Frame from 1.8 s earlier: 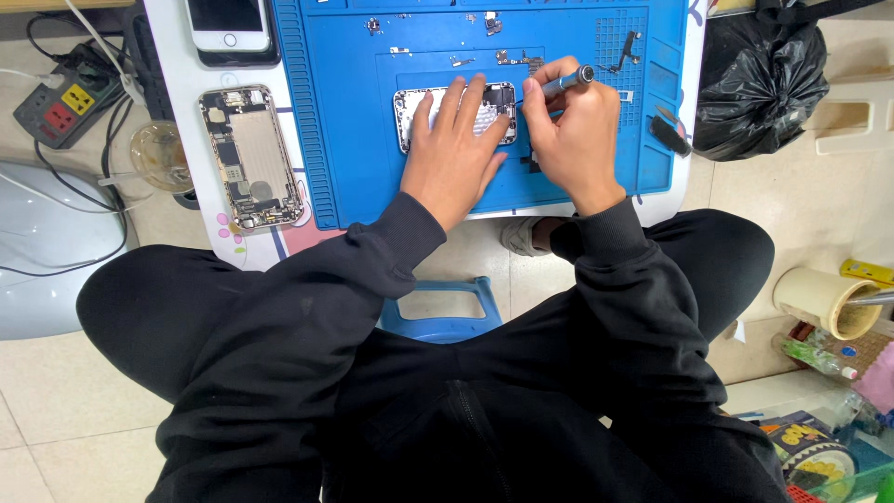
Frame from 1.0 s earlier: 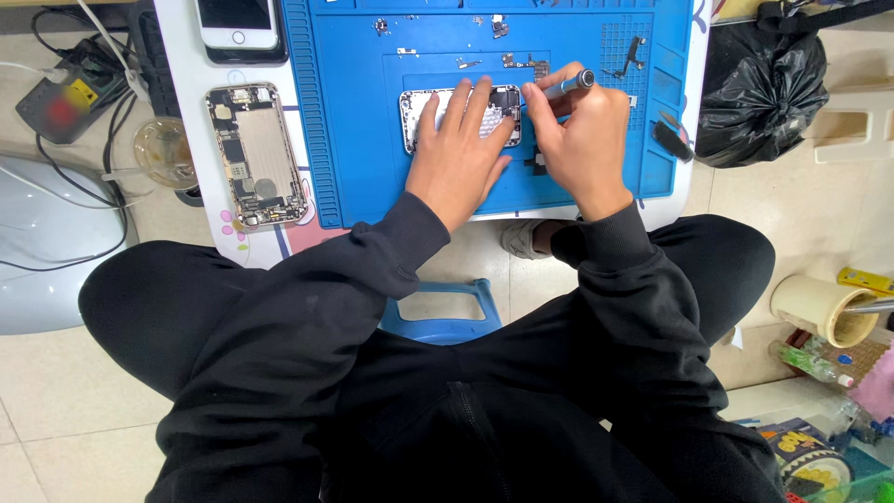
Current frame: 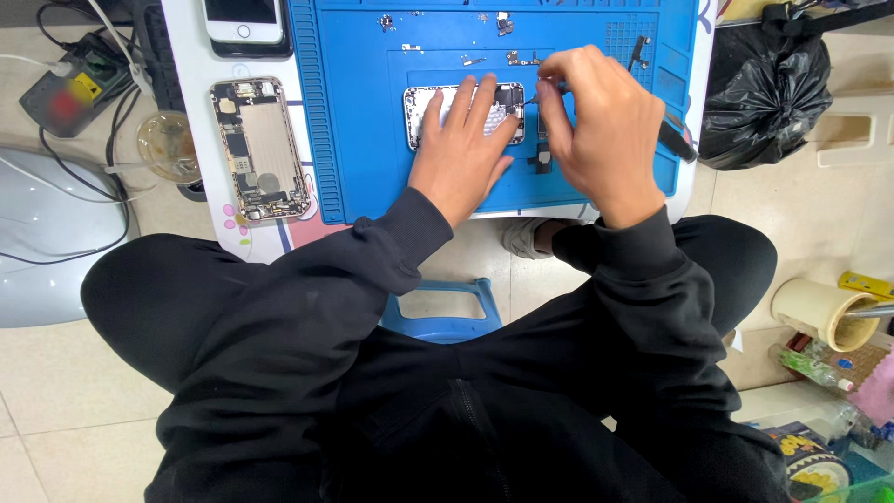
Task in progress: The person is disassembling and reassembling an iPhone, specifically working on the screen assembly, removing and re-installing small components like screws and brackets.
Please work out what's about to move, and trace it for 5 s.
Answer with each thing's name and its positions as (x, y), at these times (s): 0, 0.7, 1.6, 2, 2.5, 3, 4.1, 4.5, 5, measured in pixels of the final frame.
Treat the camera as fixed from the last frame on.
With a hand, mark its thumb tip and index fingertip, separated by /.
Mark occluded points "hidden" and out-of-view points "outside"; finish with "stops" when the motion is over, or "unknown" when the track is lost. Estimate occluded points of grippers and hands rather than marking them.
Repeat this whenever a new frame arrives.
left hand: (509, 156)/(509, 119) (509, 163)/(511, 118) (510, 169)/(510, 117) (509, 160)/(508, 116) (511, 165)/(509, 116) (510, 164)/(510, 115) (509, 168)/(500, 103) stops
right hand: (555, 69)/(551, 70) (542, 77)/(549, 71) (543, 80)/(558, 81) (541, 94)/(556, 73) (542, 94)/(557, 86) (546, 92)/(557, 91) (540, 94)/(559, 92) (538, 96)/(556, 93) (536, 97)/(550, 94)

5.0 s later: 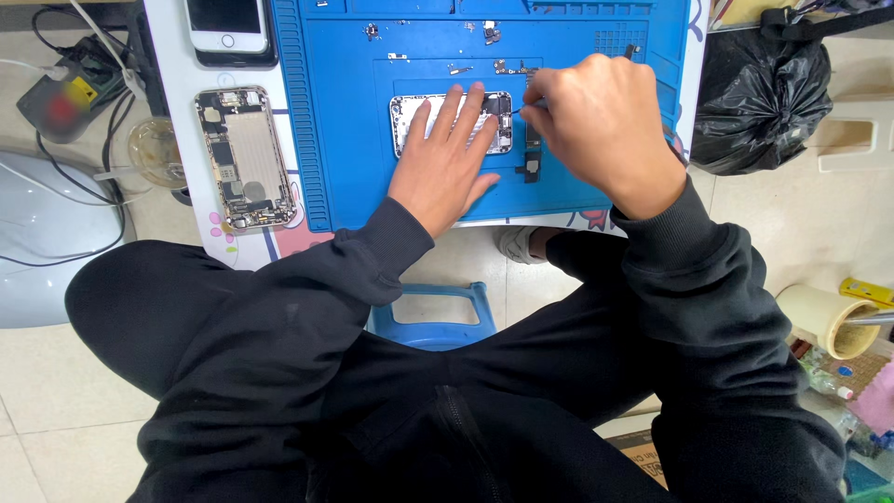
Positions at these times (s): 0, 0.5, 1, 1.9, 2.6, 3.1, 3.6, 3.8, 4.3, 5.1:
blue precision screwdriver: (539, 103) (550, 103) (632, 103) (644, 88) (621, 96) (635, 95) (619, 145) (617, 149) (614, 142) (631, 108)
left hand: (498, 177)/(491, 116) (498, 178)/(490, 115) (501, 177)/(502, 117) (432, 148)/(421, 171) (440, 177)/(433, 209) (497, 177)/(497, 184) (503, 138)/(521, 146) (506, 137)/(521, 140) (509, 140)/(521, 138) (493, 159)/(494, 145)
right hand: (525, 106)/(540, 104) (534, 107)/(543, 101) (605, 89)/(625, 92) (669, 67)/(648, 79) (645, 73)/(622, 87) (677, 87)/(614, 84) (606, 134)/(606, 132) (600, 136)/(598, 137) (596, 131)/(594, 133) (615, 91)/(616, 100)

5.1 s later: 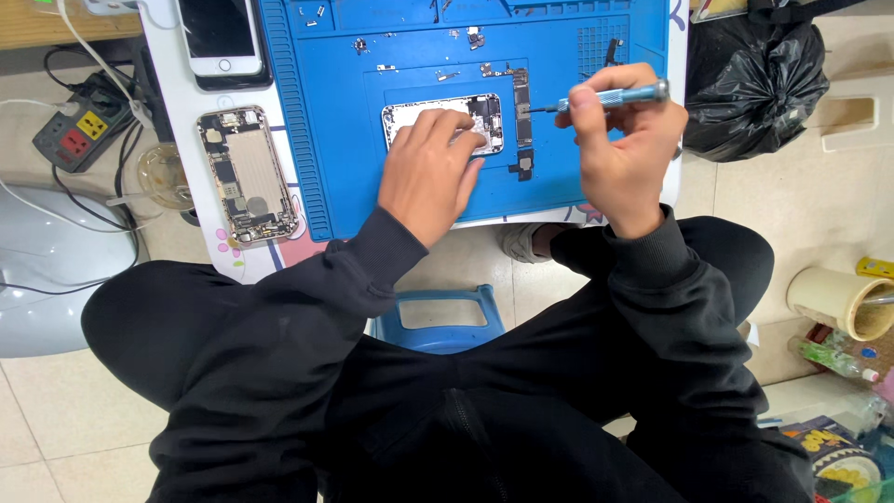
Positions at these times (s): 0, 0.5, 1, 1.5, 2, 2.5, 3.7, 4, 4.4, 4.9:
blue precision screwdriver: (603, 99) (552, 103) (543, 101) (538, 102) (531, 109) (528, 109) (517, 112) (520, 120) stops
left hand: (479, 159)/(479, 146) (484, 168)/(485, 129) (486, 174)/(486, 126) (485, 177)/(485, 126) (487, 180)/(489, 128) (488, 180)/(488, 130) (485, 181)/(479, 126) stops
right hand: (586, 84)/(589, 93) (525, 97)/(530, 109) (517, 98)/(525, 110) (514, 97)/(523, 109) (501, 106)/(516, 118) (505, 112)/(522, 90) (511, 108)/(518, 113) (527, 117)/(528, 117) (517, 125)/(526, 120) (517, 121)/(547, 125)

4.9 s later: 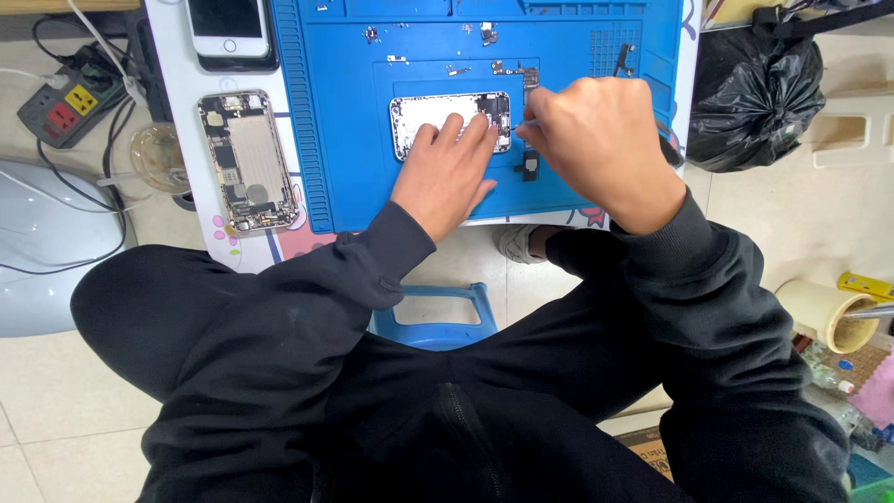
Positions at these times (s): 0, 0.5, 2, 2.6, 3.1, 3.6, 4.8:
blue precision screwdriver: (532, 124) (533, 117) (524, 126) (536, 125) (633, 87) (623, 89) (615, 97)
right hand: (529, 121)/(559, 126) (522, 123)/(563, 126) (539, 118)/(548, 128) (524, 128)/(544, 122) (610, 73)/(621, 75) (601, 77)/(615, 68) (592, 85)/(606, 61)

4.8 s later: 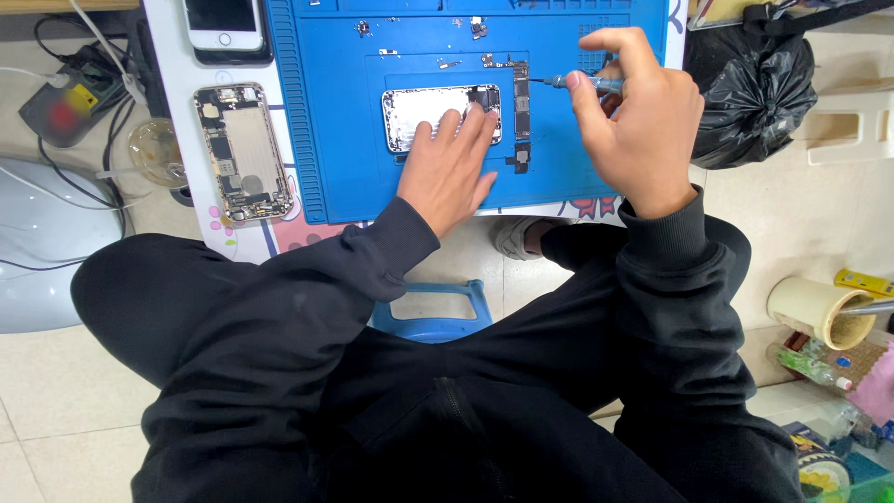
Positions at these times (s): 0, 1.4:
left hand: (496, 171)/(490, 108) (479, 154)/(459, 107)

